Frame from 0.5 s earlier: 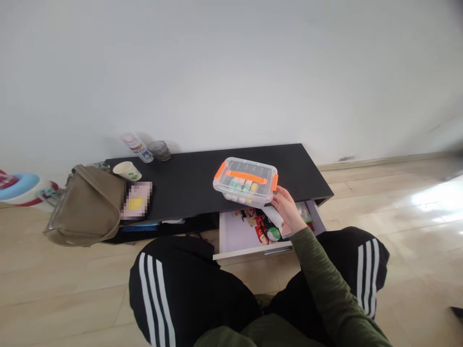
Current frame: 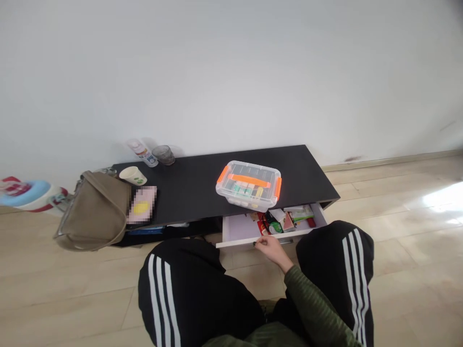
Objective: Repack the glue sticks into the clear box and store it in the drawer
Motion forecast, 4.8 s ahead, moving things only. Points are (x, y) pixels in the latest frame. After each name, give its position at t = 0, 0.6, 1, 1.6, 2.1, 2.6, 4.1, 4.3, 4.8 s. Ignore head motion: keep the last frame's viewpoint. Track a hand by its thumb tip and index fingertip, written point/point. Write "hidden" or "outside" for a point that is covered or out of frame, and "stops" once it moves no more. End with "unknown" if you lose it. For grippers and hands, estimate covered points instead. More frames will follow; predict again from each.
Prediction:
pale drawer with metal handle: (271, 234) (270, 221) stops
clear box with orange latches: (248, 191) (250, 191) (255, 183) (263, 175) (261, 175) (233, 165) (230, 158) stops
clear lid with orange handle: (249, 180) (250, 181) (255, 175) (264, 167) (261, 164) (301, 158) (298, 166) stops
green glue stick: hidden hidden hidden hidden hidden (241, 164) hidden (229, 162) (259, 168)
green glue stick: hidden hidden hidden hidden hidden (236, 166) hidden hidden (259, 176)
right hand: (255, 237)/(254, 234) (278, 187)/(280, 188) (279, 169)/(277, 171) (283, 160)/(284, 153) (286, 152)/(288, 144) (313, 158)/(316, 148) (232, 176)/(232, 168) (231, 169)/(229, 157) (264, 172)/(262, 163)

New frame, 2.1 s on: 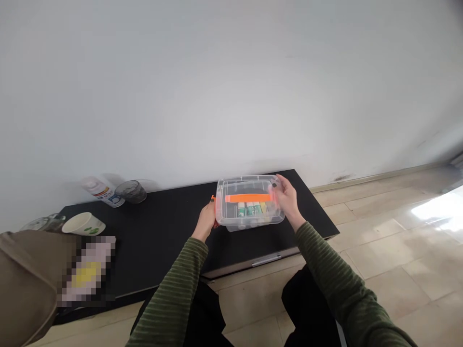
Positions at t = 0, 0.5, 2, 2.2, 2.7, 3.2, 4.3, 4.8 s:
clear box with orange latches: (250, 211) (217, 202) (210, 202) stops
clear lid with orange handle: (250, 197) (293, 187) (290, 195) stops
green glue stick: hidden (226, 199) hidden (209, 200) (245, 207) (272, 207) hidden (263, 207)
green glue stick: hidden (220, 202) hidden hidden (247, 217) (269, 211) hidden (261, 214)
left hand: (216, 200)/(218, 211) (191, 209)/(195, 215) (198, 210)/(200, 204) (192, 199)/(191, 190) (234, 203)/(233, 205) (255, 222)/(248, 218) (252, 234)/(249, 223) (239, 234)/(240, 226)
right hand: (276, 186)/(277, 175) (306, 191)/(309, 179) (215, 214)/(216, 203) (213, 209)/(211, 193) (253, 212)/(249, 201) (270, 220)/(274, 208) (229, 194)/(228, 189) (210, 224)/(209, 218)

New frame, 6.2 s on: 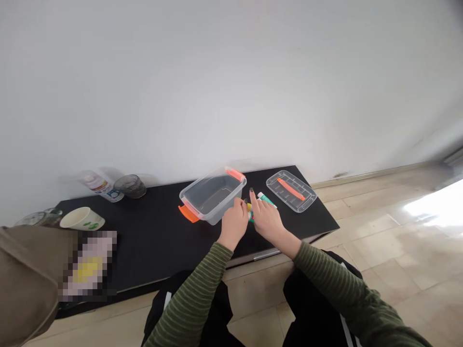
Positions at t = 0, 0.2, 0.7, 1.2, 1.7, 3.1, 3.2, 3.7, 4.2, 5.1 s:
green glue stick: (251, 216) (278, 199) (276, 198) (272, 200) (272, 205) stops
yellow glue stick: hidden hidden hidden hidden (281, 200) (276, 199) (278, 195) (266, 205) (267, 204) (276, 197)
yellow glue cap: (249, 206) (242, 204) (255, 219) (253, 213) (255, 213) (251, 204) (251, 199) (252, 196) (255, 198) (270, 193)
left hand: (241, 203)/(241, 205) (241, 203)/(240, 206) (255, 222)/(252, 216) (249, 220)/(247, 210) (226, 203)/(231, 231) (252, 206)/(252, 203) (253, 203)/(252, 200) (253, 197)/(254, 196) (257, 200)/(256, 196) (249, 208)/(250, 203)
right hand: (259, 214)/(252, 190) (279, 204)/(281, 181) (274, 203)/(278, 187) (274, 203)/(269, 198) (289, 209)/(291, 242) (281, 201)/(281, 202) (281, 199)/(281, 200) (269, 209)/(268, 207) (270, 208)/(266, 203) (279, 203)/(278, 201)

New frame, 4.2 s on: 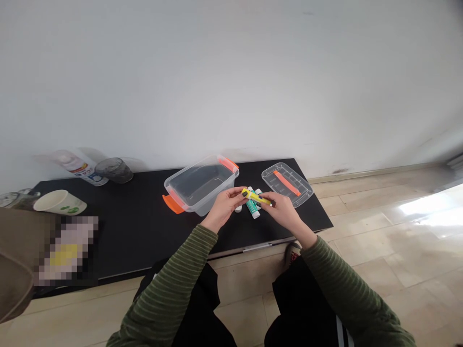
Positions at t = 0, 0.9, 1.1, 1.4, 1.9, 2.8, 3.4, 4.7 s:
yellow glue stick: (258, 199) (270, 192) (273, 195) stops
yellow glue cap: (245, 192) (264, 187) (268, 190) stops
white glue cap: (238, 208) (238, 208) (239, 207) (238, 208) (235, 202) (237, 194) (240, 197) (263, 189)
left hand: (248, 193)/(248, 189) (240, 201)/(242, 196) (239, 209)/(240, 203) (239, 211)/(240, 206) (238, 204)/(238, 200) (235, 192)/(236, 191) (239, 194)/(239, 193) (237, 206)/(241, 200)
right hand: (262, 203)/(257, 198) (272, 198)/(272, 195) (275, 199)/(277, 197) (276, 197)/(277, 194) (268, 206)/(270, 203) (264, 207)/(260, 200) (262, 208)/(257, 201) (261, 200)/(262, 199)

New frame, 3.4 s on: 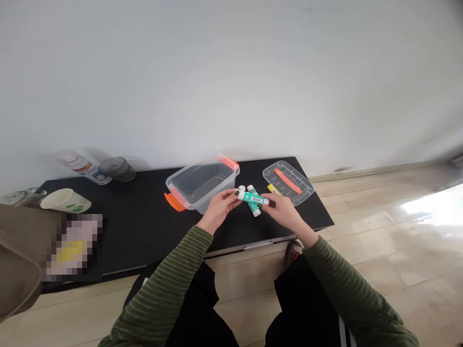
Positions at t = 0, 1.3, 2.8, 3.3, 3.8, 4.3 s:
green glue stick: (256, 200) (265, 191) (270, 196) stops
green glue stick: (252, 191) (252, 191) (254, 199) (253, 207) (261, 198) (254, 204)
green glue stick: (254, 207) (254, 207) (254, 207) (254, 207) (254, 207) (239, 219)
white glue cap: (240, 195) (263, 188) stops
white glue cap: hidden (240, 200) (241, 195) (246, 198) (257, 192) (248, 194)
left hand: (240, 192)/(240, 191) (238, 204)/(242, 199) (242, 192)/(243, 193) (247, 197)/(248, 194) (240, 197)/(247, 188) (239, 196)/(245, 191)
right hand: (263, 206)/(258, 199) (261, 198)/(263, 197) (263, 205)/(259, 198) (258, 217)/(258, 213) (263, 208)/(267, 204) (236, 222)/(241, 214)

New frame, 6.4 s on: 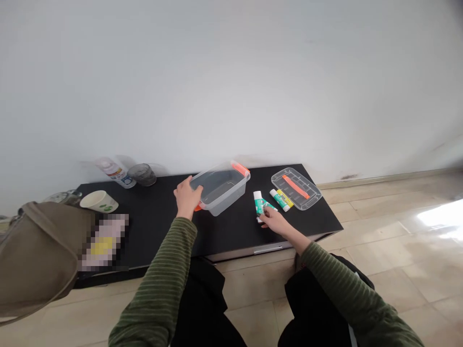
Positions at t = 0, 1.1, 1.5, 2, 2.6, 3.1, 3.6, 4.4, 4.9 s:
clear box with orange latches: (218, 189) (230, 218) (229, 219) (231, 217) (231, 218) (233, 218) stops
green glue stick: (280, 200) (280, 200) (280, 200) (280, 200) (280, 200) (280, 200) (280, 200) (280, 200) (274, 186)
green glue stick: (268, 205) (268, 205) (268, 205) (270, 208) (268, 176) (228, 219) (227, 232) stops
green glue stick: (259, 206) (216, 233) (218, 238) stops
white glue cap: (273, 193) (273, 193) (273, 193) (273, 193) (273, 193) (273, 193) (273, 193) (274, 193) (271, 178)
white glue cap: hidden hidden hidden hidden (267, 166) (219, 214) (222, 225) stops
white glue cap: (258, 196) (209, 231) stops
left hand: (201, 186)/(194, 176) (196, 223)/(200, 216) (197, 225)/(201, 217) (199, 223)/(204, 215) (198, 223)/(203, 215) (201, 222)/(207, 213) (203, 222)/(210, 213) stops
right hand: (258, 216)/(259, 216) (227, 239)/(224, 232) (222, 233)/(220, 231) (268, 200)/(269, 198) (266, 183)/(268, 183) (232, 226)/(237, 223) (233, 236)/(231, 231) (281, 196)/(281, 194) (273, 190)/(277, 191)

